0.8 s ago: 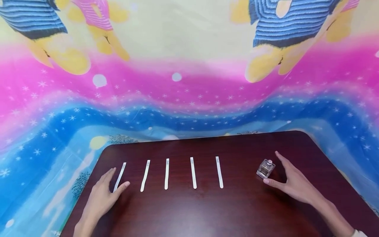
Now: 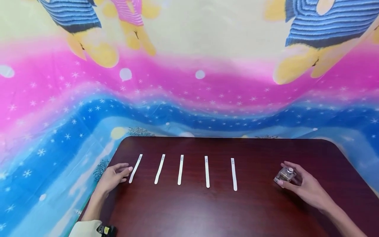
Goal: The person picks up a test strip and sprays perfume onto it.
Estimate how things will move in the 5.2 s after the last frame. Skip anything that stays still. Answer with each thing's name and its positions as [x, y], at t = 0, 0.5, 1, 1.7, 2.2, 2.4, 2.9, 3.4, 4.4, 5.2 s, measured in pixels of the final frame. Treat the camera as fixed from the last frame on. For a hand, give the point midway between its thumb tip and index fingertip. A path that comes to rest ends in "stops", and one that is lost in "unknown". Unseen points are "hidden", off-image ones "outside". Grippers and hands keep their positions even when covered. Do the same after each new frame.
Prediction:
clear glass perfume bottle: [284, 176] [284, 176] [284, 176] [289, 173] [292, 176] [293, 175] [292, 177] [289, 179] [281, 177] [272, 177]
white paper test strip: [136, 169] [136, 169] [136, 168] [135, 170] [143, 170] [146, 169] [156, 169] [163, 171] [179, 171] [190, 172]
left hand: [132, 167] [134, 170] [134, 173] [135, 175] [143, 175] [146, 174] [157, 175] [164, 176] [180, 177] [191, 177]
right hand: [283, 173] [280, 173] [279, 172] [286, 169] [288, 170] [290, 170] [295, 165] [292, 165] [283, 166] [275, 164]

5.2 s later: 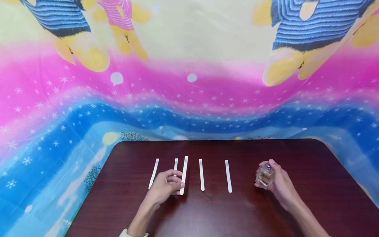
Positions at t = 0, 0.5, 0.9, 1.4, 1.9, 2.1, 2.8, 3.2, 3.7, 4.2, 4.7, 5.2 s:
clear glass perfume bottle: [265, 176] [259, 176] [253, 177] [248, 177] [243, 175] [242, 175] [240, 173] [239, 174] [238, 173] [244, 169] [248, 170] [253, 172]
white paper test strip: [184, 175] [190, 175] [195, 175] [201, 176] [208, 177] [212, 176] [225, 179] [227, 180] [227, 180] [223, 178] [216, 177] [205, 175]
left hand: [186, 180] [191, 180] [196, 181] [203, 182] [210, 182] [214, 183] [227, 185] [230, 187] [229, 187] [226, 185] [218, 183] [206, 181]
right hand: [267, 164] [261, 163] [255, 164] [250, 164] [244, 164] [243, 163] [239, 161] [238, 163] [239, 164] [245, 157] [250, 158] [254, 160]

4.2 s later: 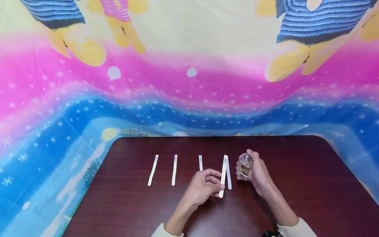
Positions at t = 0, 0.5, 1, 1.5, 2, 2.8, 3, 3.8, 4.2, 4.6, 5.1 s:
clear glass perfume bottle: [245, 167] [249, 168] [253, 170] [257, 171] [261, 172] [265, 173] [266, 173] stops
white paper test strip: [223, 176] [216, 175] [205, 173] [193, 171] [177, 169] [154, 166] [150, 166] [133, 169] [130, 169] [129, 170] [127, 169]
left hand: [226, 183] [218, 181] [206, 179] [194, 177] [178, 174] [154, 172] [150, 172] [132, 174] [129, 174] stops
right hand: [246, 154] [251, 155] [255, 158] [259, 159] [263, 159] [267, 160] [268, 161] stops

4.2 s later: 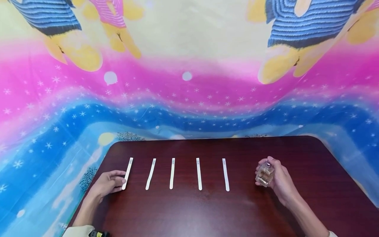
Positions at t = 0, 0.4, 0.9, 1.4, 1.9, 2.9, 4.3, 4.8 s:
clear glass perfume bottle: [265, 174] [265, 174] [264, 173] [263, 173] [262, 173] [260, 173] [259, 172] [257, 171]
white paper test strip: [151, 174] [151, 174] [151, 174] [151, 174] [151, 174] [152, 173] [154, 173] [158, 169]
left hand: [126, 178] [125, 178] [123, 178] [128, 174] [146, 174] [152, 179] [153, 180] [157, 176]
right hand: [266, 161] [267, 161] [265, 160] [264, 160] [263, 161] [261, 161] [260, 160] [258, 159]

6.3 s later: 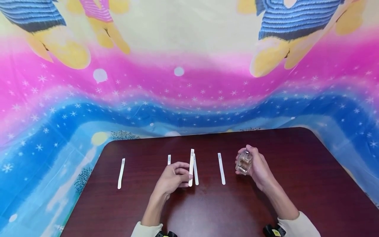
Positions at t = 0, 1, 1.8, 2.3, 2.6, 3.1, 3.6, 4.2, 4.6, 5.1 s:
clear glass perfume bottle: [244, 163] [239, 163] [235, 165] [232, 166] [230, 165] [237, 164] [245, 165] [249, 167] stops
white paper test strip: [191, 167] [208, 171] [213, 170] [215, 172] [215, 172] [206, 170] [188, 168] [171, 167] [161, 166] [153, 166]
left hand: [193, 172] [211, 177] [216, 176] [218, 178] [219, 178] [210, 177] [190, 173] [172, 173] [162, 172] [154, 171]
right hand: [245, 150] [240, 150] [235, 153] [231, 155] [231, 155] [239, 151] [246, 152] [250, 154] stops

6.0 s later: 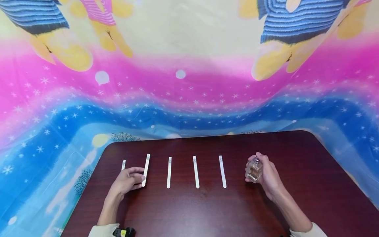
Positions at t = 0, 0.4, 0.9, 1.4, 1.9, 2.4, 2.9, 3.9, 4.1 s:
white paper test strip: [169, 172] [169, 172] [169, 172] [169, 172] [169, 172] [169, 172] [168, 173] [173, 174] [178, 173]
left hand: [145, 175] [145, 176] [146, 176] [144, 176] [161, 174] [171, 177] [170, 178] [175, 181] [180, 181]

